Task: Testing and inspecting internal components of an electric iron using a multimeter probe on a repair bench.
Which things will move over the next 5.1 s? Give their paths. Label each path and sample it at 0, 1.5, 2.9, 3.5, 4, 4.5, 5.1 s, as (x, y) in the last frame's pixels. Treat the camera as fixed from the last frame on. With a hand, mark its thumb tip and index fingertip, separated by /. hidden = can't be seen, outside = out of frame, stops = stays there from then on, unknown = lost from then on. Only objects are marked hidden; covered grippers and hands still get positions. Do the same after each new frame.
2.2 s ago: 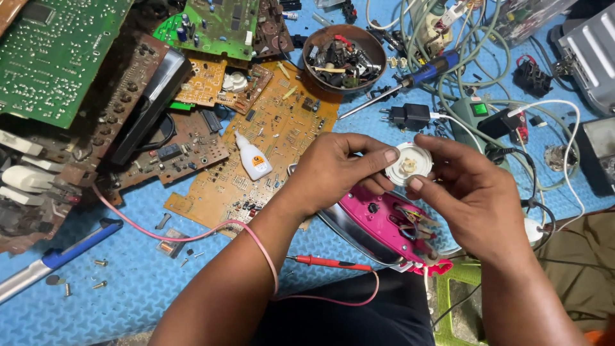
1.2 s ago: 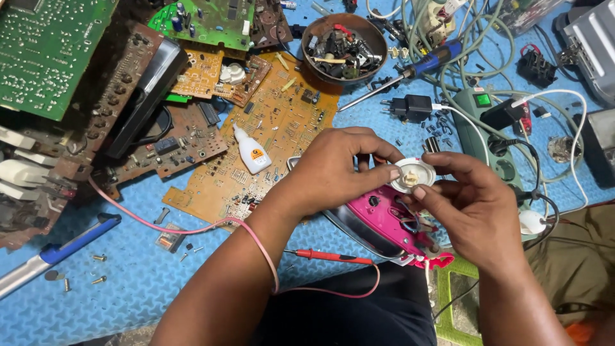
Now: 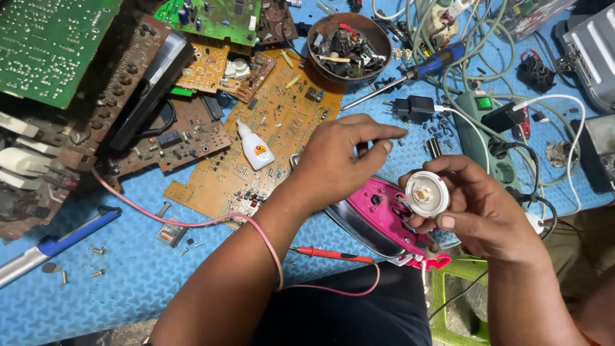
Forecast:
white round dial knob with red rim: (427, 193) (406, 172) (409, 168) stops
small black plastic piece: (376, 200) (376, 200) (376, 200) (378, 204) (389, 150) stops
left hand: (387, 142)/(405, 133) (402, 139)/(402, 140) (357, 129)/(362, 128) (356, 127)/(360, 123) (366, 134)/(371, 131) (369, 137)/(374, 135) (380, 146)/(384, 144)
right hand: (442, 223)/(428, 170) (424, 187)/(409, 162) (419, 179)/(413, 163) (381, 212)/(372, 196) (392, 155)/(389, 143) (398, 148)/(395, 133) (394, 164)/(395, 155)

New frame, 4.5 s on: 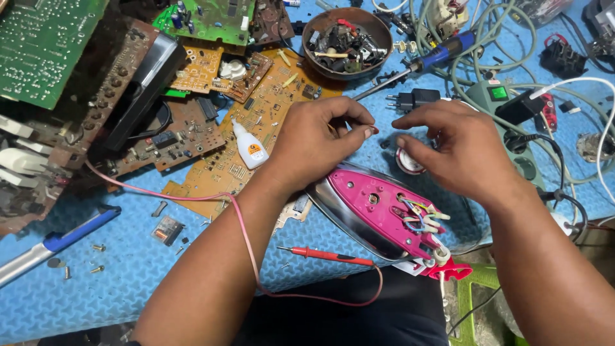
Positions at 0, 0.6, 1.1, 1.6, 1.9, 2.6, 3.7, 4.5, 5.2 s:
red multimeter probe: (330, 256) (330, 256) (330, 256) (330, 256) (330, 256) (329, 255) (461, 246) (446, 240) (433, 237)
left hand: (366, 130)/(371, 127) (377, 138)/(382, 137) (379, 156)/(385, 149) (372, 169)/(382, 161) (370, 182)/(382, 162) (373, 193)/(387, 165) (370, 198)/(376, 189) (367, 201)/(374, 193) (367, 201)/(375, 194)
right hand: (400, 141)/(397, 125) (395, 158)/(396, 148) (383, 207)/(381, 198) (384, 208)/(382, 199) (385, 214)/(379, 202) (356, 279)/(348, 261) (471, 262)/(464, 250) (451, 252)/(447, 237) (440, 250)/(433, 238)

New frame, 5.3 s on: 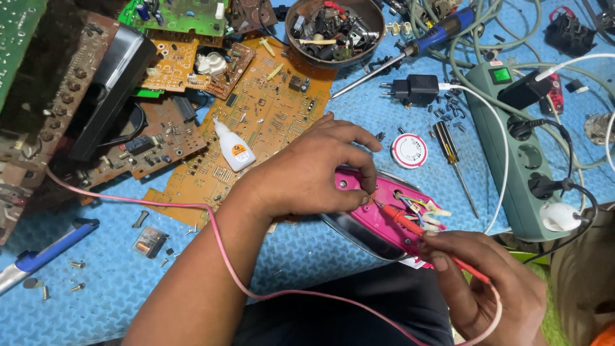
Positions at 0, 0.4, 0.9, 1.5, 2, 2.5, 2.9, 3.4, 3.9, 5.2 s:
red multimeter probe: (434, 240) (435, 239) (434, 234) (441, 224) (444, 223) (440, 230) (437, 228) (437, 232) (430, 230) (436, 224)
right hand: (439, 252)/(431, 241) (441, 247)/(433, 237) (436, 243)/(426, 231) (441, 231)/(432, 217) (444, 227)/(433, 215) (445, 239)/(436, 226) (439, 235)/(430, 223) (442, 241)/(432, 226) (433, 238)/(420, 225) (435, 230)/(427, 217)

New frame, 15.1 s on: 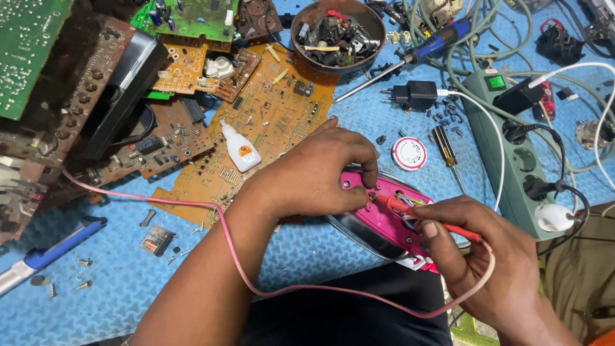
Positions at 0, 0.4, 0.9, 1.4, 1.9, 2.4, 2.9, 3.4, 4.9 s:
red multimeter probe: (429, 217) (429, 219) (429, 209) (447, 212) (440, 212) (440, 211) (434, 210) (438, 209) (431, 213)
right hand: (429, 225)/(418, 214) (431, 227)/(424, 215) (406, 211)/(399, 199) (424, 209)/(430, 202) (418, 209)/(422, 199) (416, 207)/(422, 199) (413, 206)/(414, 199) (416, 205)/(420, 200) (409, 210)/(408, 202)

